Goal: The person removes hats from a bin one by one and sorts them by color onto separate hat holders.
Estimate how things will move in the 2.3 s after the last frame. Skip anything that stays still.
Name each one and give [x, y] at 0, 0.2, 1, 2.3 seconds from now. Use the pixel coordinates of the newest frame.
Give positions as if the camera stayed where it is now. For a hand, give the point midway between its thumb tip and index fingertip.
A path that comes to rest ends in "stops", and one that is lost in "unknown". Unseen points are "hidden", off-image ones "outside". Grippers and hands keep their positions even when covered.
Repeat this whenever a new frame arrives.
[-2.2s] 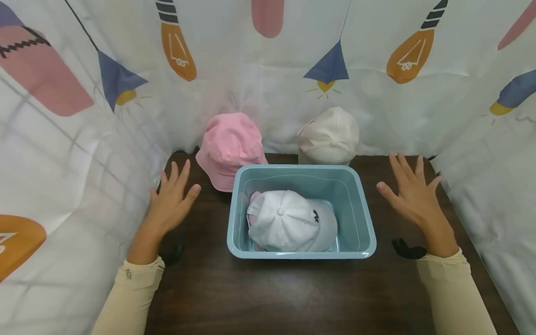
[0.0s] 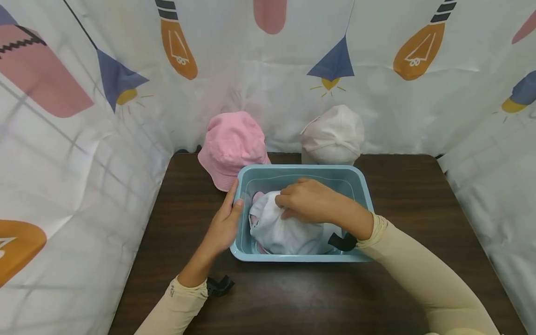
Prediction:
white baseball cap: [291, 225] [293, 225] [294, 210] [346, 148]
right hand: [277, 215] [282, 212] [301, 195] [383, 113]

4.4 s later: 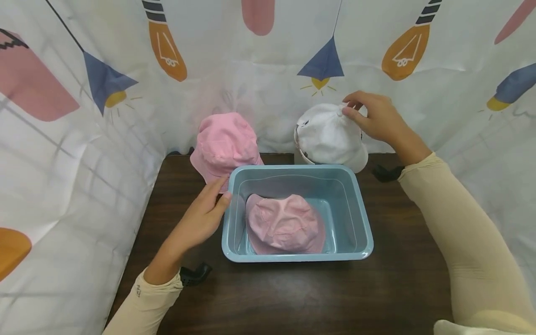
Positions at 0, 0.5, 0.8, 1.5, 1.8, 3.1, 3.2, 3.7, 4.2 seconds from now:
left hand: [221, 183] [255, 144] [283, 111] [290, 128] [288, 137] [278, 129] [274, 129] [233, 173] [222, 175]
right hand: [339, 104] [381, 120] [368, 159] [366, 163] [357, 166] [364, 162] [373, 157] [361, 132] [296, 160]

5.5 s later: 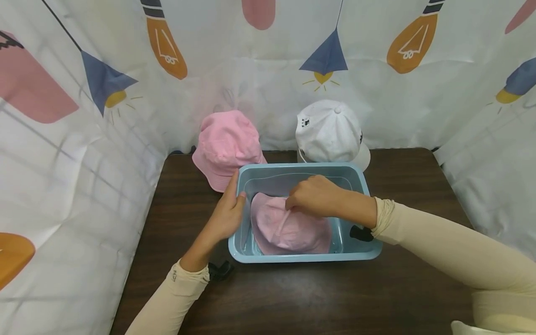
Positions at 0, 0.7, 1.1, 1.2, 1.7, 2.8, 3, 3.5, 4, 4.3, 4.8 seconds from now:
pink bucket hat: [291, 224] [293, 218] [296, 205] [298, 200] [275, 143] [222, 109] [219, 115] [217, 137] [225, 140] stops
right hand: [285, 212] [289, 194] [298, 167] [299, 157] [288, 97] [209, 72] [209, 79] [212, 101] [214, 107] [213, 113] [239, 92]

